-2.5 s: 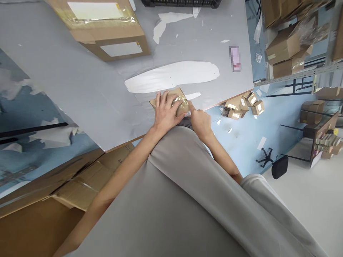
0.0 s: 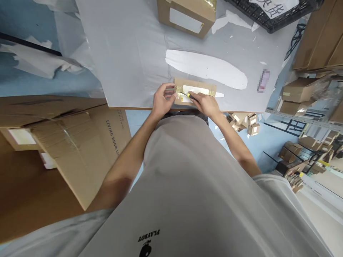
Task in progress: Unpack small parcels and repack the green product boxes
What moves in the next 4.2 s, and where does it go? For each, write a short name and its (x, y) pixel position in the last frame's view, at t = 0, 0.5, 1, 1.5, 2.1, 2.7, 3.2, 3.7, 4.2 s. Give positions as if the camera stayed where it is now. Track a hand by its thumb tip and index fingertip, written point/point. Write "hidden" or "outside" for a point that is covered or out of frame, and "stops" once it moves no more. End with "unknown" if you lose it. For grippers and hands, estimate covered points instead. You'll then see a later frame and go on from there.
black and yellow utility knife: (189, 96) (187, 94) (198, 93) (200, 96) (190, 91) (190, 99) (221, 92) (216, 95) (197, 97)
left hand: (179, 93)/(175, 86) (180, 93)/(177, 86) (179, 92)/(177, 85) (179, 96)/(174, 88) (179, 97)/(175, 91) (181, 99)/(177, 94) (180, 94)/(176, 93) (178, 93)/(177, 95) (177, 91)/(176, 92)
right hand: (192, 99)/(189, 92) (190, 95)/(187, 93) (199, 95)/(198, 93) (201, 97)/(200, 95) (194, 96)/(191, 93) (191, 102)/(186, 97) (220, 93)/(218, 91) (213, 98)/(215, 92) (199, 99)/(197, 98)

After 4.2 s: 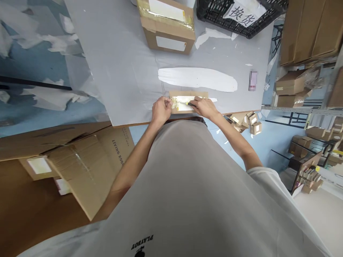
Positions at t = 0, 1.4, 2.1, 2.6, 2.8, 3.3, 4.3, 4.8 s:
small taped cardboard parcel: (188, 103) (184, 100) (197, 93) (200, 92) (204, 91) stops
black and yellow utility knife: (190, 104) (221, 98) (218, 88) (218, 84) (224, 83) (201, 100) (196, 98) (199, 104)
left hand: (172, 102)/(171, 103) (167, 104)/(160, 96) unknown
right hand: (193, 105)/(191, 105) (216, 100)/(217, 103) (209, 88)/(209, 92) (209, 90)/(211, 89) (212, 89)/(214, 83) (200, 104)/(198, 97) (198, 102)/(197, 101) (205, 107)/(201, 107)

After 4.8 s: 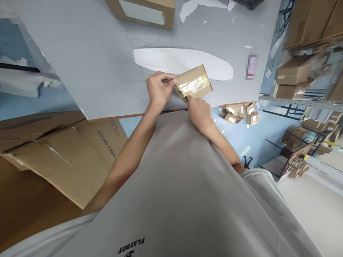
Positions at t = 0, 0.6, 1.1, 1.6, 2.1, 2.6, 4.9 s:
small taped cardboard parcel: (193, 84) (192, 83) (194, 82) (193, 82) (193, 83) (193, 82) (158, 90)
black and yellow utility knife: (184, 97) (184, 96) (198, 98) (209, 86) (209, 85) (214, 92) (211, 85)
left hand: (181, 74)/(174, 79) (179, 77)/(176, 79) (182, 76)/(177, 77) (210, 85)/(204, 84) (209, 94)/(207, 83) (208, 97)/(206, 81) (133, 90)/(132, 95)
right hand: (190, 101)/(187, 100) (193, 105)/(188, 103) (202, 100)/(198, 95) (210, 90)/(207, 86) (210, 90)/(208, 86) (216, 96)/(214, 92) (176, 85)/(182, 96)

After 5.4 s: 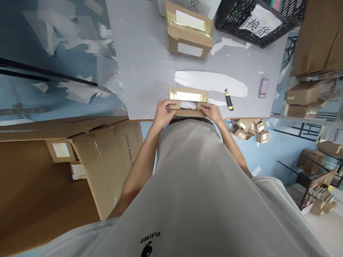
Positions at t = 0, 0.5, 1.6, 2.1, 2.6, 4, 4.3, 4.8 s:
small taped cardboard parcel: (188, 101) (187, 99) (202, 102) (204, 101) (200, 102) (204, 102) stops
white packing paper: (188, 105) (188, 105) (188, 105) (188, 105) (187, 101) (207, 74) stops
left hand: (173, 112)/(175, 104) (182, 114)/(182, 103) (195, 106)/(189, 95) (194, 102)/(189, 87) (184, 100)/(184, 88) (206, 107)/(210, 107) (201, 109)/(202, 104) (202, 108)/(202, 102)
right hand: (201, 108)/(199, 106) (193, 104)/(195, 99) (223, 95)/(218, 89) (220, 101)/(216, 99) (204, 103)/(199, 96) (214, 98)/(208, 96) (210, 105)/(204, 100) (214, 96)/(208, 87)

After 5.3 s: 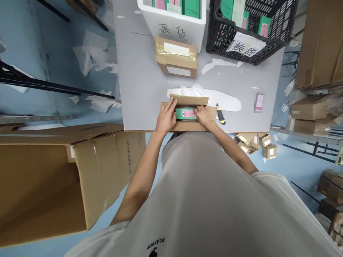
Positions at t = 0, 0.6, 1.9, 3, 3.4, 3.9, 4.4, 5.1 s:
green and pink product box: (186, 114) (183, 116) (199, 119) (238, 117) (240, 116) (232, 118) (236, 119) (233, 123)
left hand: (177, 114)/(178, 100) (176, 114)/(180, 102) (191, 120)/(190, 113) (207, 121)/(199, 112) (212, 119)/(201, 109) (206, 121)/(200, 112) (207, 121)/(199, 111) (208, 124)/(197, 110)
right hand: (199, 116)/(194, 109) (197, 114)/(193, 108) (198, 116)/(200, 100) (215, 108)/(212, 90) (211, 107)/(217, 88) (214, 109)/(214, 89) (213, 109)/(217, 89) (207, 100)/(215, 77)

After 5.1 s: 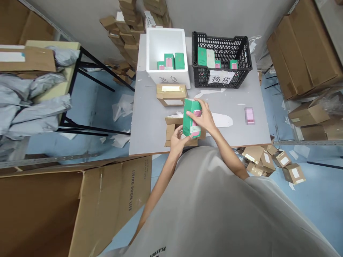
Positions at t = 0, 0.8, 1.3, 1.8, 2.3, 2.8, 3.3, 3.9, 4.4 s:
green and pink product box: (192, 118) (190, 118) (197, 119) (198, 119) (196, 119) (197, 117) (195, 118) (193, 124) (186, 130)
left hand: (193, 135)/(185, 126) (193, 134)/(182, 128) (190, 133)/(189, 134) (189, 133)/(188, 131) (195, 135)/(188, 129) (182, 128)/(186, 130) (186, 130)/(185, 130) (184, 129)/(191, 129) unknown
right hand: (185, 112)/(192, 96) (192, 109)/(196, 97) (197, 107)/(200, 100) (198, 107)/(200, 100) (196, 108)/(199, 101) (202, 106)/(204, 99) (195, 104)/(198, 103) (185, 111)/(188, 108) (193, 143)/(186, 143)

